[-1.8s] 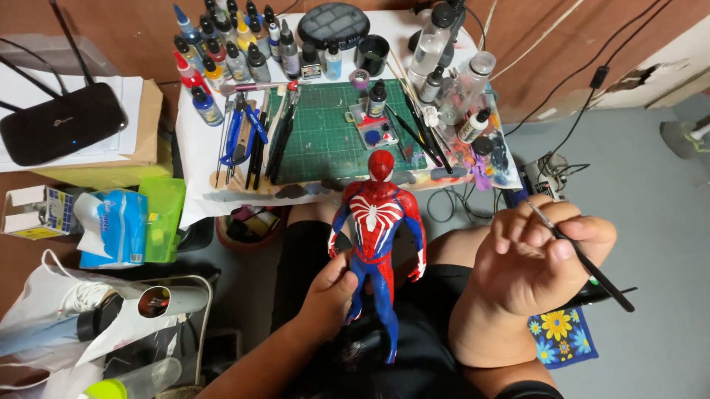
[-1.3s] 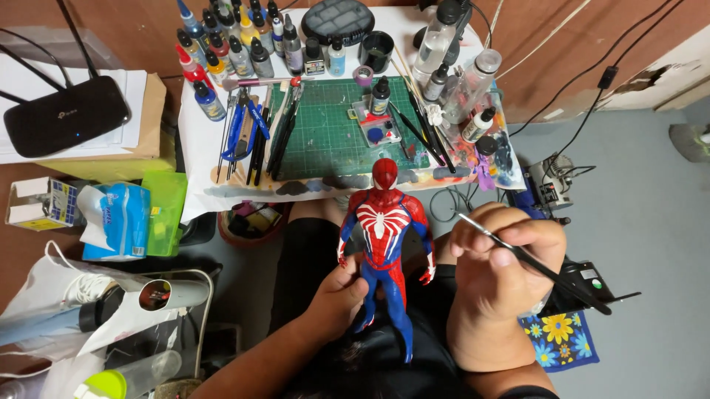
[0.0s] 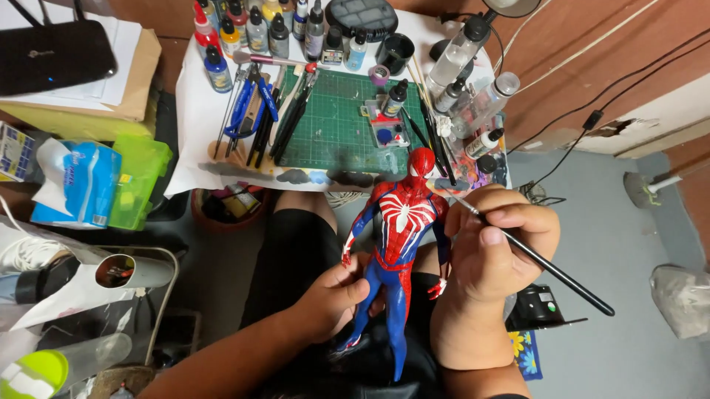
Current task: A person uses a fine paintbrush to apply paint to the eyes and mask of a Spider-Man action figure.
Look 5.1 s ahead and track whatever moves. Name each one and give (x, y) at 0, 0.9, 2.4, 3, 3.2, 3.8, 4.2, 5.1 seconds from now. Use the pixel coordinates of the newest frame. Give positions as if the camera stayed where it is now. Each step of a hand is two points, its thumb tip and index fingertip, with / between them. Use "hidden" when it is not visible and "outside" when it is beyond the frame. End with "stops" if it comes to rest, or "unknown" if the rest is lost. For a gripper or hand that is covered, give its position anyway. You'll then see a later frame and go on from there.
Spider-Man action figure: (397, 246) (397, 242) (398, 257) (398, 257) (397, 259) (403, 270) stops
fine black-handled paintbrush: (526, 250) (529, 230) (516, 249) (522, 267) (523, 278) stops
left hand: (370, 285)/(379, 271) (364, 287)/(370, 286) (363, 308)/(362, 302) (359, 307)/(368, 302) (360, 309)/(348, 301) (369, 318)/(365, 308) stops
right hand: (489, 227)/(495, 223) (497, 208)/(507, 209) (479, 220)/(491, 223) (479, 227)/(489, 233) (478, 234)/(490, 241) (484, 243)/(495, 247) stops

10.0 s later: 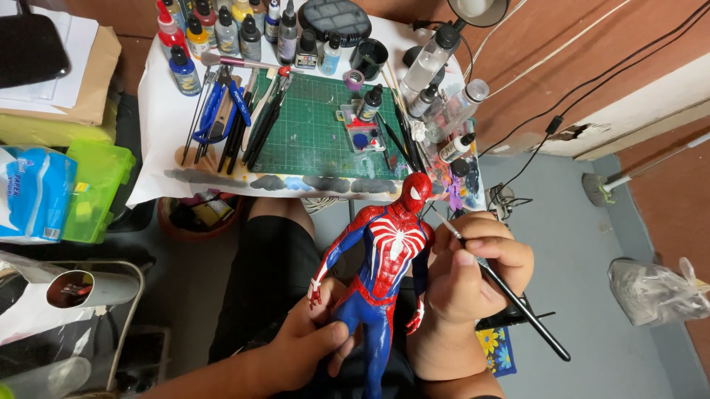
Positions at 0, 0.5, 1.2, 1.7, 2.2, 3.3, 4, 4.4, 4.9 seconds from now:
Spider-Man action figure: (380, 278) (364, 251) (346, 307) (345, 305) (347, 304) (350, 298) stops
fine black-handled paintbrush: (499, 283) (547, 240) (531, 267) (501, 254) (498, 260) (493, 261) (490, 267) stops
left hand: (347, 328)/(340, 315) (318, 287)/(335, 290) (293, 337)/(301, 347) (299, 332)/(307, 347) (303, 329)/(305, 349) (306, 325)/(308, 345) stops
right hand: (464, 249)/(475, 251) (526, 227)/(530, 219) (487, 259)/(491, 251) (458, 254)/(455, 250) (452, 257)/(450, 253) (442, 253)/(440, 252) stops

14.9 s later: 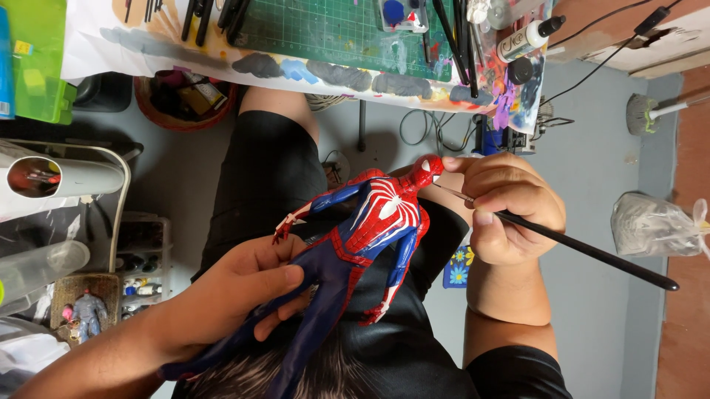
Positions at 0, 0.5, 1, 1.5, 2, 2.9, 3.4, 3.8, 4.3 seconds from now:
Spider-Man action figure: (359, 239) (342, 227) (337, 218) (345, 226) (337, 223) (330, 234) (304, 172) (263, 122) (298, 129)
fine black-handled paintbrush: (556, 236) (605, 207) (628, 204) (654, 211) (677, 254) (643, 324) (687, 176) (503, 22) outside
left hand: (304, 272)/(302, 289) (283, 251)/(304, 252) (284, 243)/(329, 230) (289, 256)/(298, 251) (274, 253)/(281, 237) (269, 269)/(266, 244) (247, 215)/(262, 198) (237, 175)/(251, 140) (279, 160)/(286, 126)
right hand: (481, 206)/(476, 204) (518, 192)/(510, 190) (537, 189)/(528, 186) (562, 198)/(558, 191) (581, 233)/(567, 224) (553, 281)/(552, 272) (639, 150)/(635, 140) (466, 14)/(466, 7) outside

